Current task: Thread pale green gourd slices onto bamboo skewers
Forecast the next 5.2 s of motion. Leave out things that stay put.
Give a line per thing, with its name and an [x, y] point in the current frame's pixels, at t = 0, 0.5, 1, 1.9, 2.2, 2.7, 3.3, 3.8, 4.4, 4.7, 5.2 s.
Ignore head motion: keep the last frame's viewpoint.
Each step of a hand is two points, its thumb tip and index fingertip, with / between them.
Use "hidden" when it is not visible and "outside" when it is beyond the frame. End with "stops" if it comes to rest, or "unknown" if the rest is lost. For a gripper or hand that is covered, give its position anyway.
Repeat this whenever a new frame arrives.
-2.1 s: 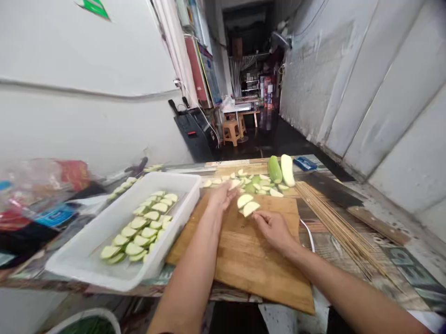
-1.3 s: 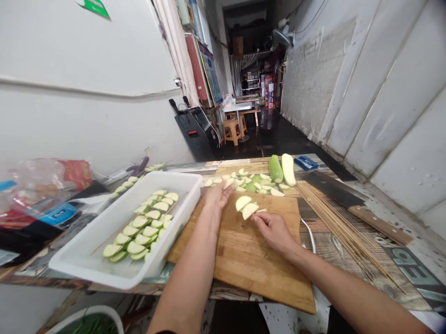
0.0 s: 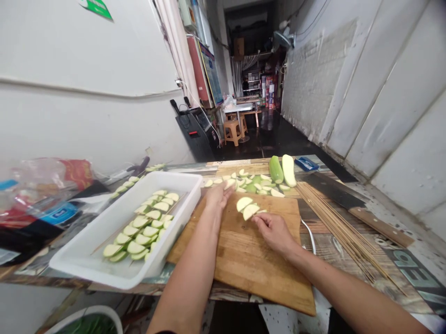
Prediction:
bamboo skewer with gourd slices: [248, 208] [248, 207] [249, 206] [252, 200] [253, 199] [252, 200] [250, 202] [253, 200] [283, 175] [266, 186] [261, 193]
half-moon gourd slice: [230, 184] [233, 183] [237, 184] [243, 184] [243, 183] [240, 184] [240, 187] [242, 187] [276, 159] [255, 171] [247, 179]
left hand: [227, 181]/[225, 181] [231, 181]/[228, 181] [234, 182]/[231, 181] [238, 181]/[240, 181] [234, 179]/[239, 179] [235, 177]/[243, 177] [238, 182]/[238, 181] [241, 182]/[242, 182] [241, 186]/[241, 180] [243, 180]/[245, 178] [248, 182]/[245, 178]
right hand: [256, 218]/[253, 228] [256, 217]/[253, 227] [257, 216]/[257, 228] [258, 210]/[255, 219] [259, 210]/[253, 214] [260, 213]/[254, 213] [259, 214]/[253, 215] [261, 212]/[255, 214] [289, 185]/[283, 188] [276, 195]/[269, 199] [269, 202]/[265, 208]

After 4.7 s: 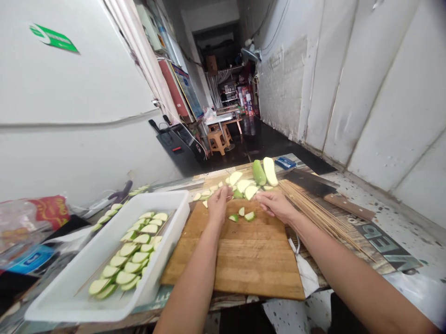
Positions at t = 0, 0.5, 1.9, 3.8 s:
bamboo skewer with gourd slices: [248, 189] [244, 197] [247, 196] outside
half-moon gourd slice: [236, 177] [231, 186] [220, 186] outside
left hand: [227, 188]/[229, 185] [231, 189]/[229, 185] [221, 189]/[219, 188] outside
right hand: [257, 196]/[252, 201] [252, 203]/[250, 210] [260, 200]/[259, 206] outside

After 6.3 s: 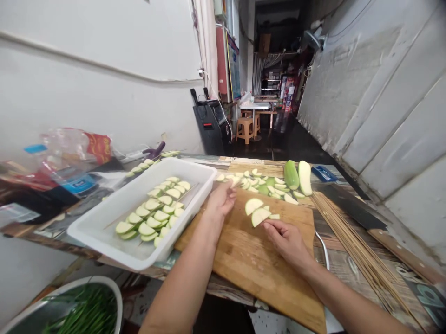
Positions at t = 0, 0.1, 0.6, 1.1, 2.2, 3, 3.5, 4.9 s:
bamboo skewer with gourd slices: [258, 212] [256, 215] [257, 214] [257, 213] [257, 213] [257, 211] [259, 210] [318, 188]
half-moon gourd slice: [236, 181] [235, 184] [234, 183] [235, 183] [237, 183] [240, 185] [245, 188] [321, 178]
left hand: [233, 181]/[233, 180] [233, 181]/[234, 181] [233, 181]/[233, 181] [233, 181]/[233, 181] [235, 181]/[233, 182] [238, 184]/[237, 184] [245, 186]/[245, 186] [286, 199]/[286, 196]
right hand: [266, 225]/[261, 231] [265, 226]/[260, 234] [265, 225]/[260, 233] [264, 225]/[258, 230] [265, 224]/[261, 235] [265, 224]/[260, 230] [266, 222]/[262, 232] [316, 201]/[304, 195]

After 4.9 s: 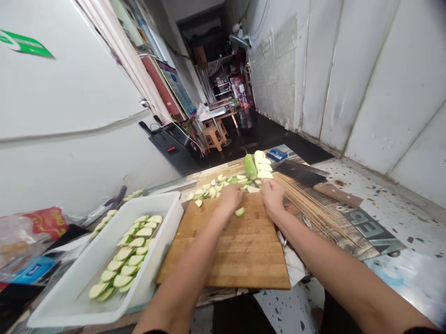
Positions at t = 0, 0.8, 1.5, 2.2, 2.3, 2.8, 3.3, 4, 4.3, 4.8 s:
bamboo skewer with gourd slices: [265, 171] [243, 190] [221, 209] stops
half-moon gourd slice: [263, 161] [237, 182] [210, 201] stops
half-moon gourd slice: hidden [248, 178] [197, 195] [199, 195] stops
left hand: [245, 191]/[245, 188] [251, 178]/[247, 174] [194, 196]/[194, 195] [196, 197]/[196, 194] [196, 197]/[196, 194] [196, 197]/[197, 194] [197, 196]/[196, 194] stops

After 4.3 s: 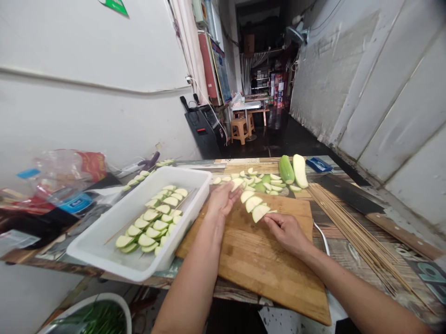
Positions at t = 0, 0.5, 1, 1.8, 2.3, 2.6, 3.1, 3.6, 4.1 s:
bamboo skewer with gourd slices: [257, 208] [257, 208] [257, 207] [258, 207] [258, 206] [258, 207] [259, 206] [258, 205] [263, 200]
half-moon gourd slice: [247, 196] [247, 196] [247, 195] [248, 195] [249, 193] [249, 193] [250, 193] [249, 192] [250, 187]
right hand: [266, 219]/[260, 225] [266, 219]/[260, 225] [266, 219]/[261, 226] [267, 218]/[262, 224] [268, 217]/[267, 228] [268, 218]/[267, 228] [268, 217]/[266, 227] [268, 216]/[264, 225] [276, 207]/[272, 217]

